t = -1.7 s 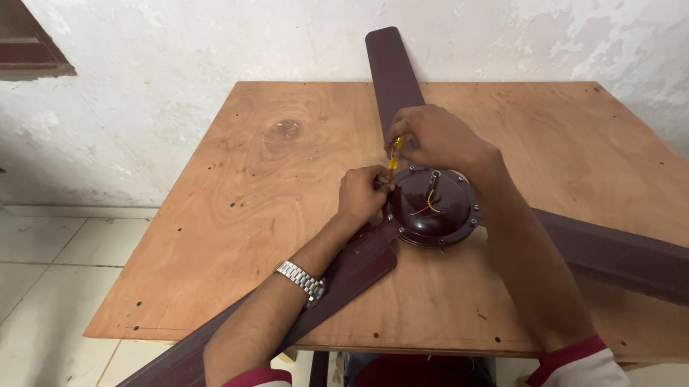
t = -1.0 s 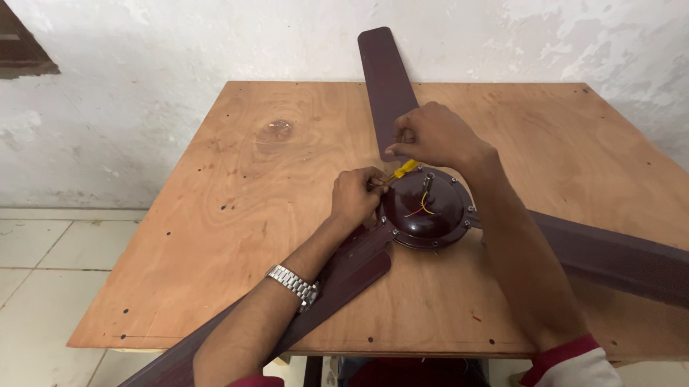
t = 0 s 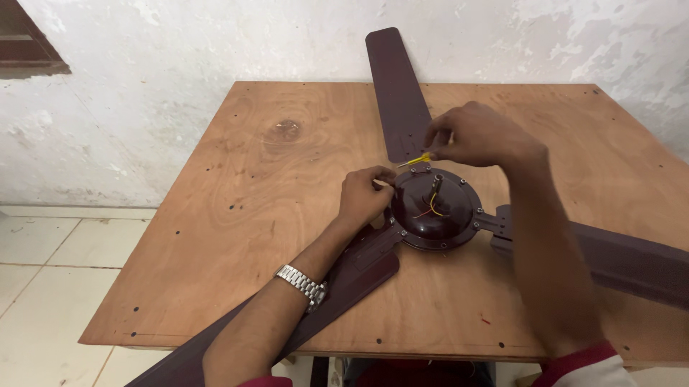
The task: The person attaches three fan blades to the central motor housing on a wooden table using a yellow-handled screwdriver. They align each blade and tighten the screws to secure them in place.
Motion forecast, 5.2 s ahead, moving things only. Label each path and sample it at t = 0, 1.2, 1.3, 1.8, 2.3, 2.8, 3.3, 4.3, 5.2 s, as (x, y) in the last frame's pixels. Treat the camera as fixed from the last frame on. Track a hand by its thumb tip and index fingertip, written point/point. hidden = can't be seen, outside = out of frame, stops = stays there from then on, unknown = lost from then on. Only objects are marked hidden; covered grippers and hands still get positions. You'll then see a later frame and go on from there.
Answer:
yellow-handled screwdriver: (421, 159) (466, 144) (466, 143) (467, 142) (468, 142) (466, 142) (470, 141) (421, 112) (431, 118)
left hand: (385, 187)/(392, 174) (383, 199)/(388, 185) (381, 199)/(386, 185) (388, 188)/(383, 184) (388, 196)/(390, 187) (399, 181)/(384, 188) (388, 194)/(388, 189) (383, 194)/(384, 184) (370, 196)/(366, 194)
right hand: (432, 156)/(432, 148) (471, 145)/(469, 123) (471, 144)/(468, 123) (470, 144)/(468, 123) (472, 145)/(468, 122) (473, 145)/(469, 122) (480, 141)/(474, 117) (425, 111)/(423, 96) (434, 120)/(431, 101)

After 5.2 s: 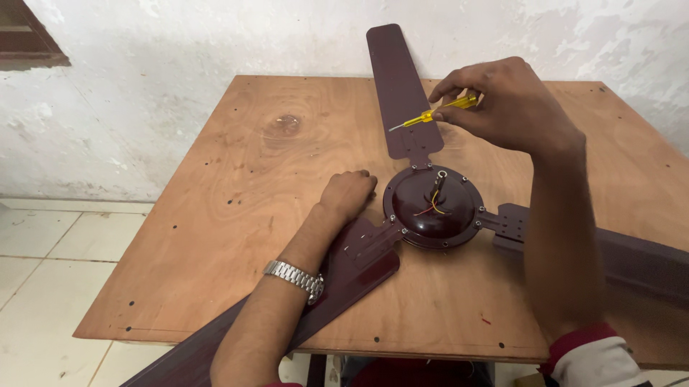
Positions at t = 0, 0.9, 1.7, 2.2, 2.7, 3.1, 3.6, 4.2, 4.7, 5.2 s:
yellow-handled screwdriver: (433, 114) (450, 98) (500, 43) (482, 139) hidden hidden hidden (488, 151) (479, 158) (479, 138)
left hand: (370, 193)/(366, 191) (377, 200)/(364, 192) (235, 125)/(205, 98) (317, 81)/(279, 61) (493, 154)/(507, 118) (491, 155)/(504, 120) (489, 154)/(506, 116) (485, 157)/(498, 128) (474, 174)/(484, 119) (480, 162)/(475, 126)
right hand: (436, 116)/(434, 96) (451, 98)/(449, 53) (511, 39)/(541, 3) (482, 130)/(471, 111) (497, 148)/(491, 141) (495, 148)/(491, 141) (494, 148)/(488, 141) (492, 160)/(483, 152) (484, 144)/(477, 137) (470, 147)/(488, 128)

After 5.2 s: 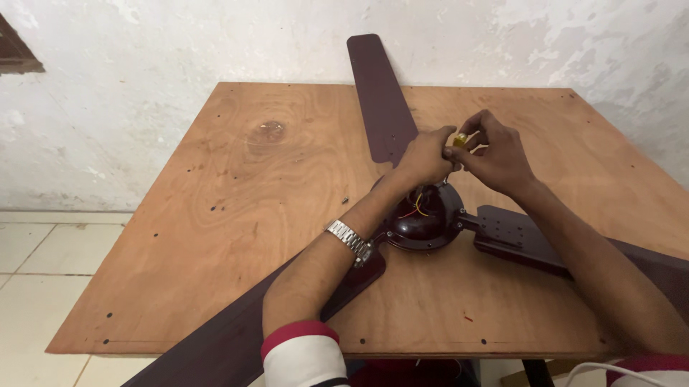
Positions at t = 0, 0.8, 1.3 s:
yellow-handled screwdriver: (458, 143) (466, 144) (468, 155)
right hand: (449, 151)/(466, 133) (465, 153)/(462, 142) (476, 150)/(460, 142)

